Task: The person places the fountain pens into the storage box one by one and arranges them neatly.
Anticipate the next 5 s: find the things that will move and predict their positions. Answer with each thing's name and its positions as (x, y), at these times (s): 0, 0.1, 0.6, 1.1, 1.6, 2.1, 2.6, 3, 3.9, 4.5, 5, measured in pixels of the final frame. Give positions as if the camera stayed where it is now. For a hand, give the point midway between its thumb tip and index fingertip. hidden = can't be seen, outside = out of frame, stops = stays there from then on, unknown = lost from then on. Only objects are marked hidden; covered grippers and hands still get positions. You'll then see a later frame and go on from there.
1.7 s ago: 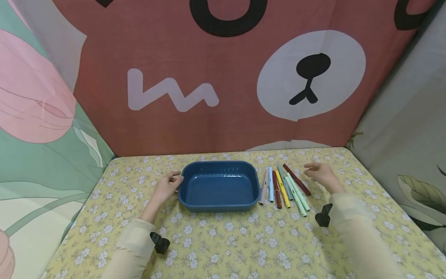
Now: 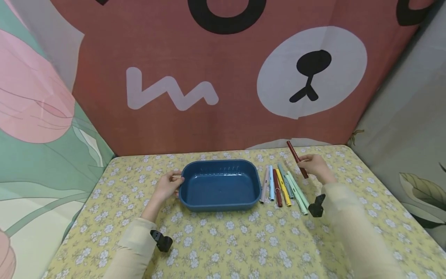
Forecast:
dark red fountain pen: (298, 160) (295, 154) (269, 140) (235, 149) (215, 162) (206, 176) (205, 182) (203, 185) (200, 188) stops
right hand: (300, 162) (297, 156) (272, 143) (237, 151) (215, 164) (205, 179) (204, 185) (202, 188) (199, 193) (200, 196) (199, 197)

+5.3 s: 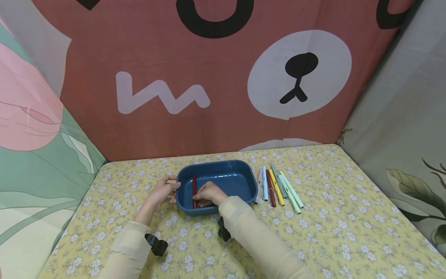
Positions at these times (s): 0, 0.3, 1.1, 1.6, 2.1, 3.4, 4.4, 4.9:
right hand: (195, 199) (196, 198) (211, 178) (238, 162) (270, 161) (294, 181) (293, 186) (292, 185)

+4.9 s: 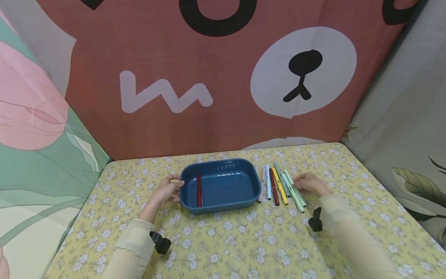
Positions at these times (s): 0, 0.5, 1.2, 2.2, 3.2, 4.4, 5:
light green fountain pen: (295, 188) (298, 183) (288, 166) (239, 169) (210, 184) (204, 190) (204, 190)
right hand: (295, 184) (299, 179) (288, 161) (240, 166) (209, 182) (206, 189) (208, 186)

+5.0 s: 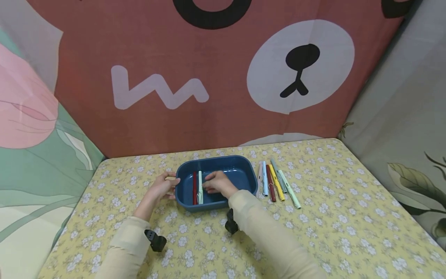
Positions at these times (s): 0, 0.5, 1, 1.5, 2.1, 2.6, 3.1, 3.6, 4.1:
light green fountain pen: (289, 189) (289, 189) (289, 189) (289, 189) (289, 189) (289, 189) (289, 189) (290, 182) (288, 170)
right hand: (205, 183) (215, 172) (247, 160) (276, 162) (286, 173) (288, 180) (287, 184) (288, 174) (288, 161)

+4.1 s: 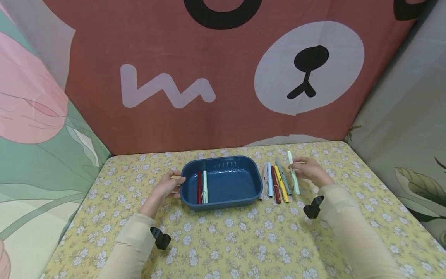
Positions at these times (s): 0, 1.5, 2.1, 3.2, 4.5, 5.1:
light green fountain pen: (293, 172) (243, 166) (227, 174) (212, 184) (211, 186) (209, 186)
right hand: (293, 162) (244, 158) (229, 166) (214, 179) (212, 183) (211, 186)

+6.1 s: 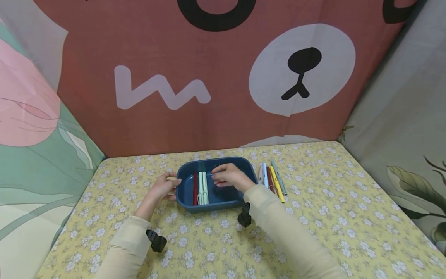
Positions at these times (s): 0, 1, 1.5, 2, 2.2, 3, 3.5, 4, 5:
gray-blue fountain pen: (279, 177) (279, 177) (279, 177) (279, 177) (279, 177) (279, 177) (278, 177) (279, 176) (263, 155)
right hand: (214, 174) (257, 152) (277, 159) (282, 167) (283, 170) (281, 175) (280, 177) (281, 174) (266, 152)

